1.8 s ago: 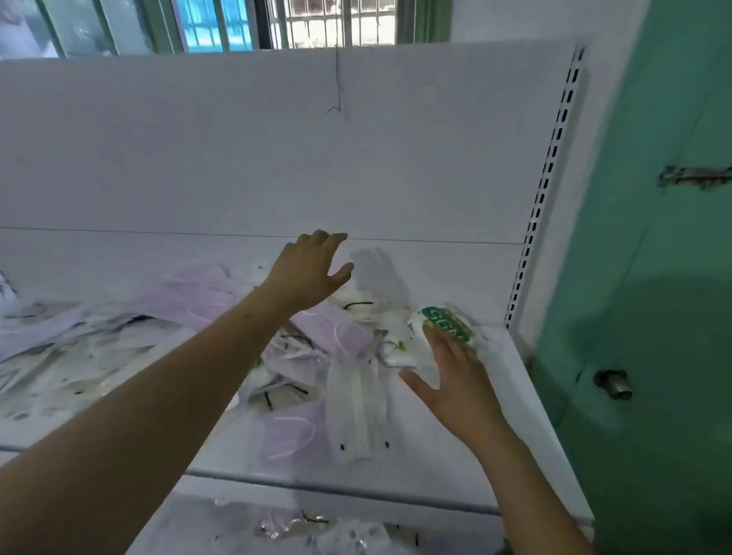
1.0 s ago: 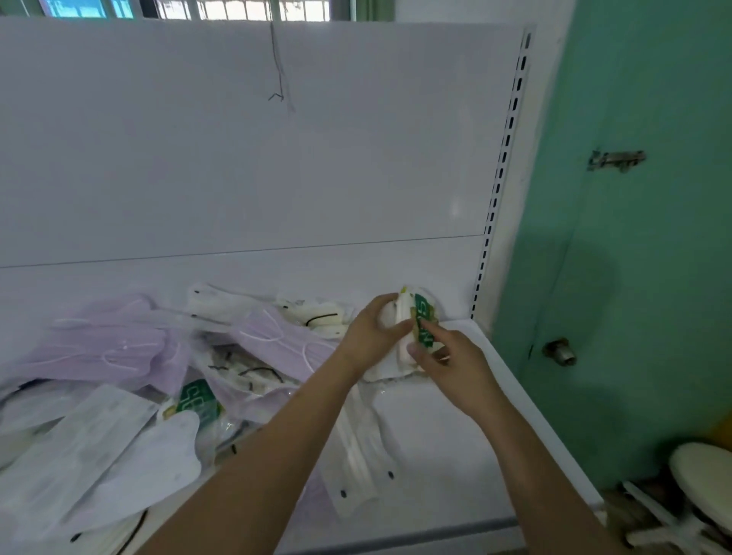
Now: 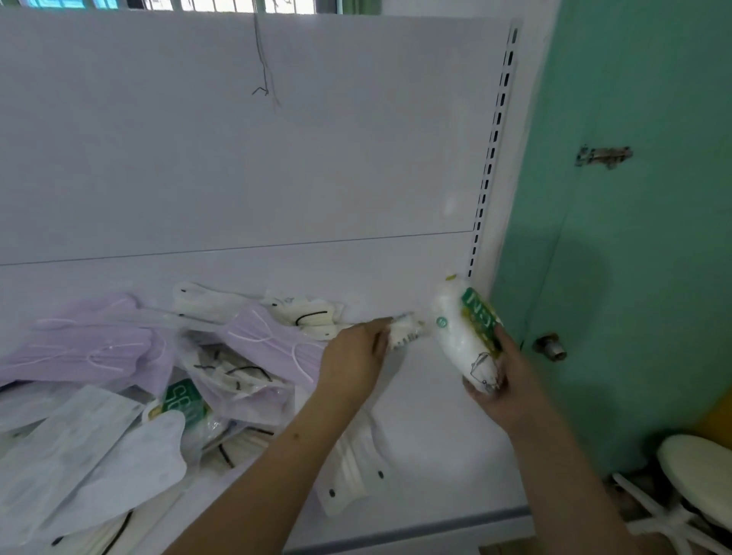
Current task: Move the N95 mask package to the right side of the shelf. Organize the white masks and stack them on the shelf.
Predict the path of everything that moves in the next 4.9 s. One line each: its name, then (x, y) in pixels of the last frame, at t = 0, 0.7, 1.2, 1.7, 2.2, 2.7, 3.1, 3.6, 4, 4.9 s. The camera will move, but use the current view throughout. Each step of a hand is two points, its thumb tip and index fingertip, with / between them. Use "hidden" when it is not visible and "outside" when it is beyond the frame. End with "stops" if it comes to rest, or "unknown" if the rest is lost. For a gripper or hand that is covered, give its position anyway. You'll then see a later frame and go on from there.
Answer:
N95 mask package: (469, 332) (470, 353) (441, 369) (451, 402) (464, 356) (452, 313) stops
stack of white masks with black loops: (352, 467) (352, 467) (352, 467) (352, 467) (352, 467) (352, 467) (352, 467) (352, 421) (385, 394) (303, 411)
left hand: (383, 324)/(392, 316) (394, 322)/(384, 312) (444, 383)/(415, 347) (428, 433)/(401, 369) (440, 345)/(429, 335) (443, 324)/(429, 316) (416, 320)/(390, 312) (338, 422)/(307, 405) (363, 379)/(325, 369) (280, 413)/(278, 394)
right hand: (489, 322)/(467, 325) (493, 329)/(487, 338) (448, 359)/(487, 313) (460, 410)/(496, 347) (482, 329)/(474, 337) (469, 310)/(469, 294) (480, 284)/(488, 274) (354, 371)/(361, 384) (379, 373)/(367, 376) (324, 338)/(328, 316)

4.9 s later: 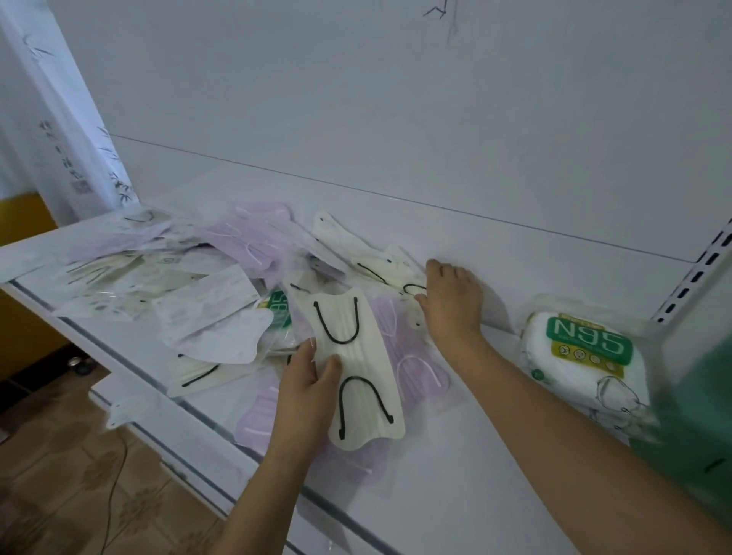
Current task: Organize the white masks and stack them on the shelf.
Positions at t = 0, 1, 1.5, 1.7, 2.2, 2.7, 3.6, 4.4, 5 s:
stack of white masks with black loops: (352, 366) (352, 324) (270, 275) (265, 275) (320, 315) (359, 302) (301, 269) (346, 297) (332, 302)
white mask with black loops: (400, 275) (459, 215) hidden hidden hidden hidden hidden hidden hidden
white mask with black loops: hidden hidden hidden hidden (413, 305) (445, 248) hidden hidden hidden
small patterned mask packet: hidden (388, 298) (428, 316) (404, 402) (413, 411) stops
left hand: (333, 357)/(339, 340) (337, 312)/(348, 306) (270, 261)/(275, 267) (266, 262)/(272, 269) (315, 295)/(318, 293) (344, 294)/(346, 275) (304, 269)/(303, 265) (348, 262)/(345, 256) (327, 279)/(323, 269)
right hand: (420, 313)/(435, 292) (492, 255)/(480, 268) (401, 350)/(429, 331) (440, 341)/(441, 341) (421, 316)/(441, 335) (516, 263)/(491, 276) (438, 323)/(440, 328) (397, 266)/(387, 267) (374, 285)/(375, 286)

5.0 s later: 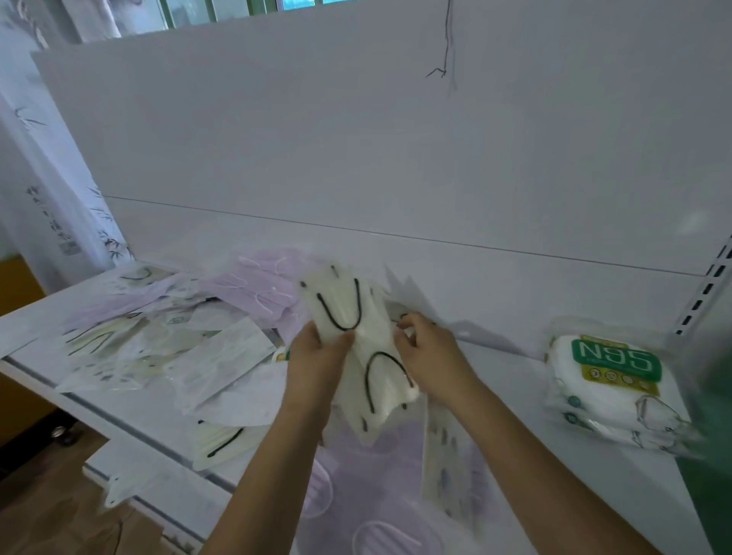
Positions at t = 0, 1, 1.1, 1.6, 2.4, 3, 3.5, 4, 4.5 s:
stack of white masks with black loops: (360, 349) (270, 322) (271, 317) (299, 314) (273, 346) (269, 376) (227, 390) (238, 382) (191, 344)
white mask with black loops: hidden hidden hidden hidden (351, 364) (338, 363) (330, 362) (365, 290) (324, 264)
left hand: (353, 326)/(346, 315) (256, 305)/(251, 293) (256, 303)/(251, 290) (265, 268)/(291, 276) (233, 311)/(254, 308) (209, 338)/(261, 334) (228, 376)/(221, 365) (235, 363)/(233, 348) (188, 335)/(172, 330)
right hand: (398, 326)/(397, 326) (389, 332)/(390, 332) (376, 336)/(386, 327) (344, 322)/(321, 302) (380, 309)/(346, 297) (325, 358)/(289, 361) (353, 380)/(349, 370) (385, 284)/(398, 302) (351, 326)/(346, 291)

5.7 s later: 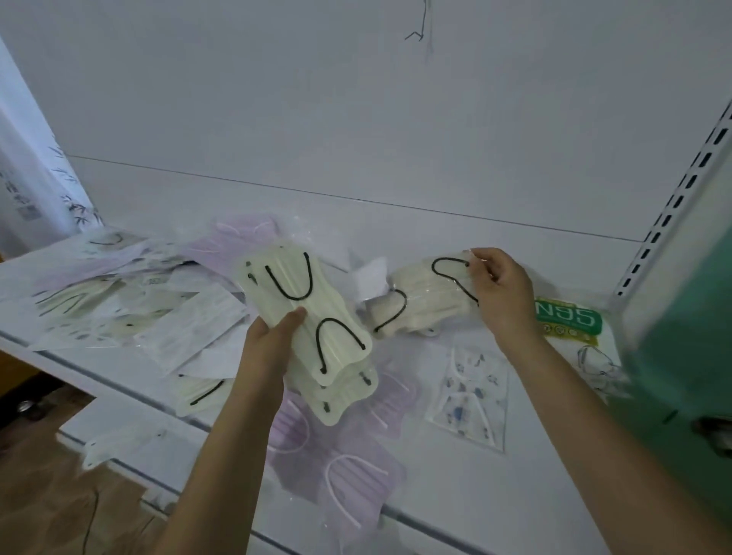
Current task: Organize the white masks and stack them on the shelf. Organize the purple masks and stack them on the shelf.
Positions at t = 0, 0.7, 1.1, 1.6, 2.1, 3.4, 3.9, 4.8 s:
stack of white masks with black loops: (309, 326) (359, 305) (486, 367) (567, 460) (535, 440) stops
small patterned mask packet: (471, 397) (471, 397) (472, 393) (473, 389) (428, 359) hidden hidden hidden
stack of purple masks: (332, 463) (332, 463) (332, 463) (332, 463) (332, 463) (275, 427) (246, 406) (211, 303)
purple mask: (387, 400) (387, 400) (387, 400) (387, 400) (387, 400) (387, 400) (336, 331) hidden
left hand: (301, 309)/(298, 301) (354, 302)/(344, 276) (499, 390)/(472, 340) (472, 429)/(461, 394) (380, 377)/(378, 369) (241, 414)/(265, 395) (226, 397)/(187, 353) (210, 307)/(203, 300)
right hand: (472, 257)/(466, 255) (448, 298)/(452, 269) (482, 358)/(489, 335) (553, 426)/(595, 392) (465, 355)/(477, 315) (366, 334)/(378, 302) (329, 318)/(352, 317) (354, 299)/(361, 305)

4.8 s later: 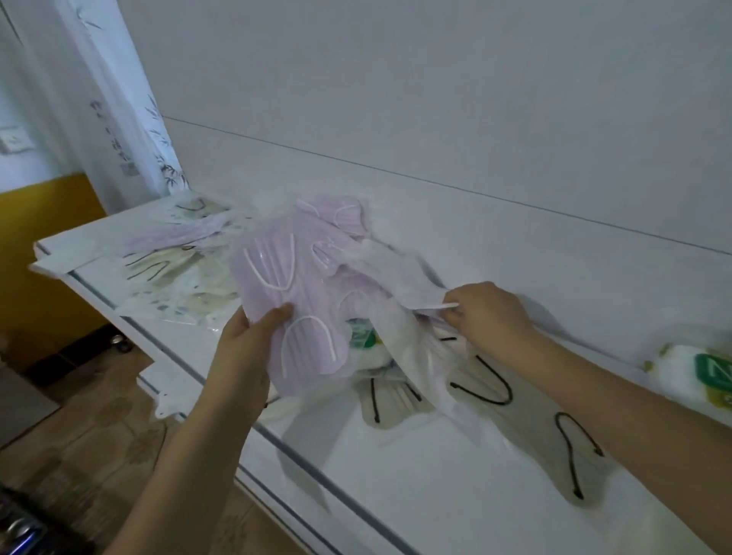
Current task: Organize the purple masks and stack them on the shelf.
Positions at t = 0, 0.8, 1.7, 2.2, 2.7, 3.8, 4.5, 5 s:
stack of purple masks: (292, 303) (216, 251) (183, 260) (187, 243) (147, 225) (100, 202) (161, 172) (164, 185)
purple mask: hidden hidden (357, 283) (349, 242) (337, 184) hidden hidden hidden
purple mask: (334, 214) (334, 214) (334, 214) (334, 214) (334, 214) (334, 214) (334, 214) (310, 168)
left hand: (289, 304)/(280, 292) (273, 261)/(280, 243) (247, 266)/(256, 257) (247, 245)/(252, 232) (218, 230)/(224, 216) (196, 212)/(203, 213) (232, 204)/(231, 210) (202, 204)/(198, 190)
right hand: (443, 310)/(450, 318) (416, 334)/(430, 360) (407, 260)/(409, 270) (306, 245)/(332, 256) (365, 180)/(370, 178) (201, 228)/(226, 235) (219, 213)/(238, 224) (321, 162)/(329, 162)

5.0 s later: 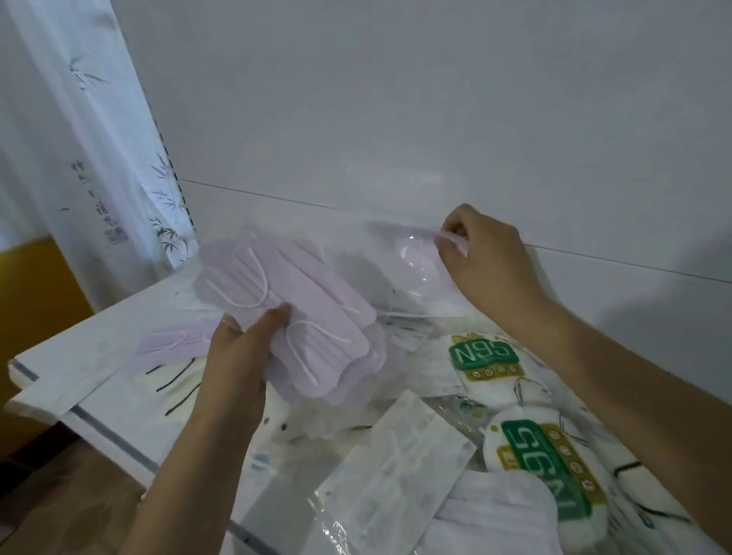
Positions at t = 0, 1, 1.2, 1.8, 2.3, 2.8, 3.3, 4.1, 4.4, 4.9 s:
stack of purple masks: (292, 315) (290, 316) (290, 320) (269, 330) (160, 309) (89, 335) (58, 317) (75, 318) (81, 306) (66, 286)
purple mask: (177, 341) (177, 341) (177, 341) (177, 341) (193, 333) (206, 327) (144, 292) hidden hidden hidden
purple mask: hidden hidden hidden hidden hidden hidden (237, 326) (207, 328) (203, 258) hidden
left hand: (286, 306)/(276, 286) (282, 310)/(283, 301) (283, 312)/(283, 308) (259, 321)/(260, 319) (164, 307)/(165, 309) (90, 333)/(90, 331) (61, 312)/(59, 310) (64, 308)/(71, 315) (58, 301)/(75, 304) (59, 277)/(78, 267)
right hand: (440, 238)/(447, 237) (432, 323)/(437, 312) (431, 301)/(435, 303) (449, 325)/(463, 316) (355, 295)/(381, 310) (250, 329)/(255, 311) (238, 281)/(249, 285) (227, 344)/(244, 317) (216, 269)/(233, 284) (72, 273)/(99, 245)

